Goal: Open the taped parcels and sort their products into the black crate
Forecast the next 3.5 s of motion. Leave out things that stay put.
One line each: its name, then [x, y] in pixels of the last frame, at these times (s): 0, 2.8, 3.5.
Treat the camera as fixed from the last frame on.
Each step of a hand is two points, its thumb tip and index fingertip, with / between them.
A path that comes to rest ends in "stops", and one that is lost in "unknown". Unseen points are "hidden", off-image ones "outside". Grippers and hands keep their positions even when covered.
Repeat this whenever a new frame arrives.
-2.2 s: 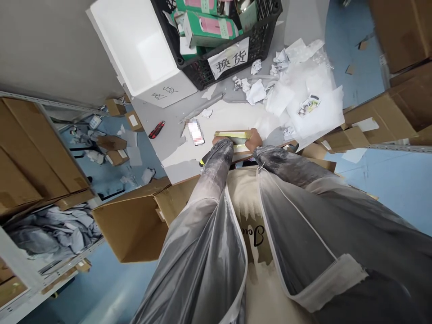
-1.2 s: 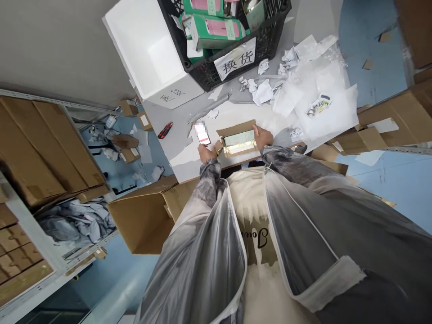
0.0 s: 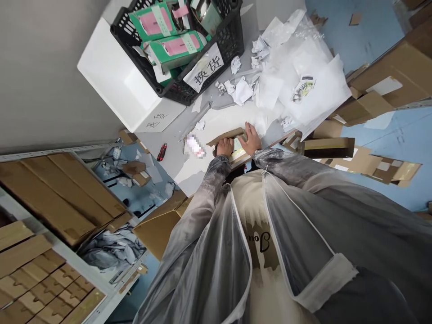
long taped cardboard parcel: [231, 145] [216, 150] [237, 134]
green and pink product box: hidden [223, 150] [198, 154]
right hand: [238, 136]/[244, 125] [231, 152]/[226, 135] [229, 131]/[245, 113]

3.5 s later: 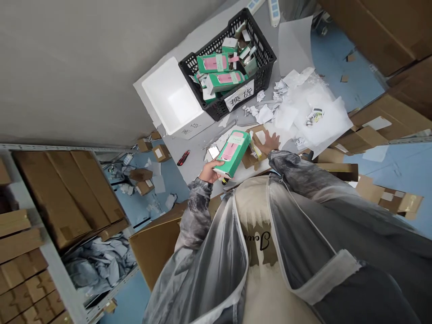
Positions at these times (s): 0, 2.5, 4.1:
long taped cardboard parcel: [257, 146] [249, 150] [249, 150]
green and pink product box: [232, 153] [175, 137] [190, 166]
pink bottle: hidden [257, 123] [183, 224]
left hand: [225, 162]/[231, 155] [120, 137]/[112, 114] [166, 160]/[181, 153]
right hand: [252, 142]/[265, 130] [261, 123]/[258, 112] [196, 269]/[198, 199]

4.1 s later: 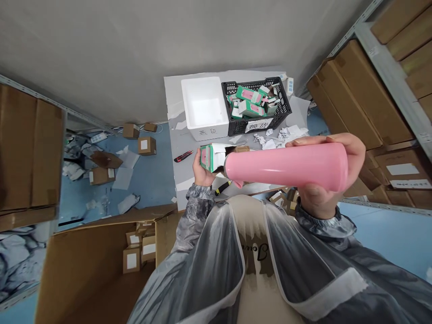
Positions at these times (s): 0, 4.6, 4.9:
long taped cardboard parcel: [242, 148] [277, 159] [269, 177]
green and pink product box: [215, 157] [258, 79] [258, 79]
left hand: [198, 144]/[212, 144] [272, 187]/[278, 175] [253, 193]/[269, 188]
right hand: [302, 196]/[324, 143] [317, 159]/[294, 146] [283, 180]/[286, 162]

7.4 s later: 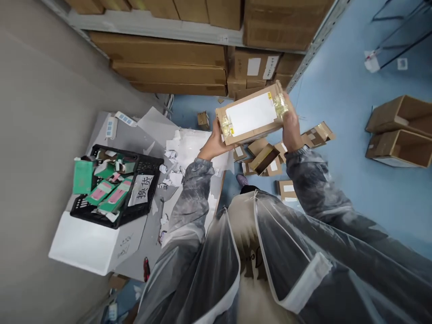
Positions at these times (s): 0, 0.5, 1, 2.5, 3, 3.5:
long taped cardboard parcel: [252, 114] [256, 117] [260, 119] [287, 122] [249, 139] [249, 139]

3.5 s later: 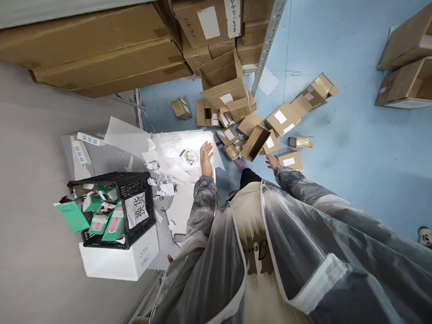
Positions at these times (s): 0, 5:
right hand: [265, 153]/[263, 156] [242, 267]/[243, 264]

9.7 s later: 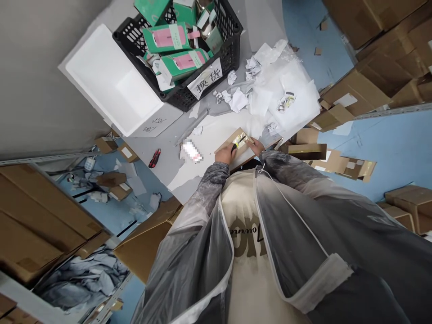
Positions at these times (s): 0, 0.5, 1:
yellow and black utility knife: [234, 147] [233, 149] [216, 166]
left hand: [236, 150]/[234, 146] [234, 151]/[233, 149] [218, 169]/[217, 167]

